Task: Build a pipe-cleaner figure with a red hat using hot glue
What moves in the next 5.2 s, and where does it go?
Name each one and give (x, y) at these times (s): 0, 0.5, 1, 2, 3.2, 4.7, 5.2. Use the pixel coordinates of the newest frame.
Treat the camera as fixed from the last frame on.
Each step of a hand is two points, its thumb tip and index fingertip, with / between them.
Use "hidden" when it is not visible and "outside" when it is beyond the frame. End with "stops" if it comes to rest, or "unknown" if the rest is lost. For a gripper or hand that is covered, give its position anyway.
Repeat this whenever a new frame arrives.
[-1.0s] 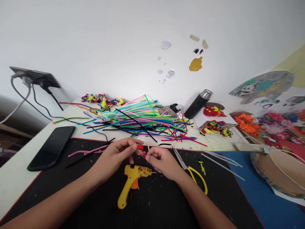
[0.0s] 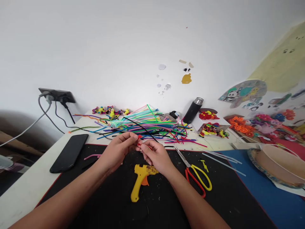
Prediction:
small red pipe-cleaner hat: (140, 137) (146, 143) (148, 147) (147, 146) hidden (149, 153) (147, 150)
short red pipe cleaner: (140, 146) hidden hidden hidden hidden hidden (147, 155)
left hand: (141, 136)/(138, 142) (149, 142)/(144, 148) (150, 145)/(145, 152) (149, 145)/(144, 149) (143, 152)/(144, 154) (148, 152)/(146, 155) (146, 148)/(145, 151)
right hand: (142, 145)/(142, 151) (150, 146)/(147, 152) (150, 146)/(147, 152) (147, 150)/(142, 155) (147, 154)/(146, 159) (145, 153)/(144, 164) (150, 148)/(149, 153)

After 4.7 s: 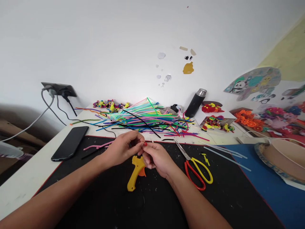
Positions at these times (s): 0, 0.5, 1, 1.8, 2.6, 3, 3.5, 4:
short red pipe cleaner: hidden (143, 146) (145, 148) (147, 148) (150, 141) (145, 137) hidden hidden
left hand: (144, 142)/(142, 146) (142, 138)/(141, 142) (146, 139)/(143, 142) (145, 147)/(147, 141) (147, 142)/(143, 143) (147, 139)/(143, 139) (146, 138)/(143, 144) (148, 143)/(147, 142)
right hand: (141, 144)/(140, 154) (146, 138)/(145, 144) (145, 139)/(147, 145) (148, 139)/(148, 144) (144, 142)/(145, 147) (143, 145)/(144, 150) (146, 141)/(145, 147) (147, 141)/(147, 146)

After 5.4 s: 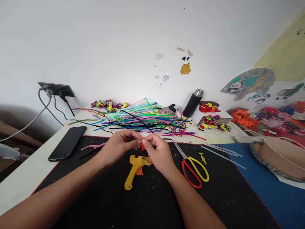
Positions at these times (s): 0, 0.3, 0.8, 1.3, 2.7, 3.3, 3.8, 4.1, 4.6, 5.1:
small red pipe-cleaner hat: (142, 146) (139, 138) (141, 143) (145, 145) (142, 141) (142, 138) (142, 139) stops
left hand: (145, 142)/(142, 141) (140, 136)/(139, 134) (143, 141)/(144, 135) (147, 148)/(148, 140) (146, 149)/(148, 142) (145, 142)/(144, 136) (144, 141)/(143, 140) (141, 139)/(142, 139) (143, 140)/(141, 142) (145, 144)/(140, 147)

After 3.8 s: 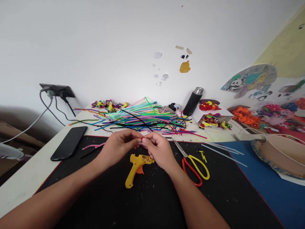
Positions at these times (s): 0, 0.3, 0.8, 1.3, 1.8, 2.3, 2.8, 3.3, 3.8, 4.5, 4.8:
left hand: (143, 140)/(143, 139) (141, 138)/(142, 138) (143, 139)/(141, 141) (145, 143)/(140, 146) (144, 141)/(137, 147) (142, 137)/(139, 142) (144, 140)/(139, 145) (144, 143)/(140, 148) (139, 142)/(142, 144) (139, 144)/(140, 144) (138, 143)/(139, 142)
right hand: (142, 139)/(143, 142) (144, 138)/(143, 141) (144, 139)/(144, 143) (143, 140)/(143, 143) (142, 140)/(141, 143) (138, 144)/(139, 143) (143, 141)/(141, 142) (143, 140)/(142, 144) (143, 140)/(142, 144) (141, 142)/(141, 145) (140, 141)/(141, 145)

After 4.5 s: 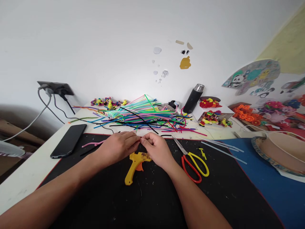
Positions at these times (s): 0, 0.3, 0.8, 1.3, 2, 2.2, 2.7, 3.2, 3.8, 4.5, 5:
small red pipe-cleaner hat: (140, 139) (140, 138) (140, 138) (138, 138) (133, 150) (132, 150) (135, 145) (140, 140) stops
left hand: (139, 142)/(139, 141) (138, 140)/(138, 140) (137, 145)/(137, 144) (135, 144)/(138, 145) (131, 150)/(131, 156) (130, 150)/(129, 156) (133, 145)/(136, 148) (137, 142)/(140, 140) (138, 139)/(140, 139) (138, 138)/(138, 140) (137, 137)/(141, 137)
right hand: (140, 139)/(141, 143) (140, 138)/(140, 142) (139, 141)/(139, 145) (137, 143)/(137, 147) (136, 151)/(134, 155) (135, 152)/(134, 156) (135, 143)/(137, 149) (141, 137)/(141, 144) (141, 135)/(142, 142) stops

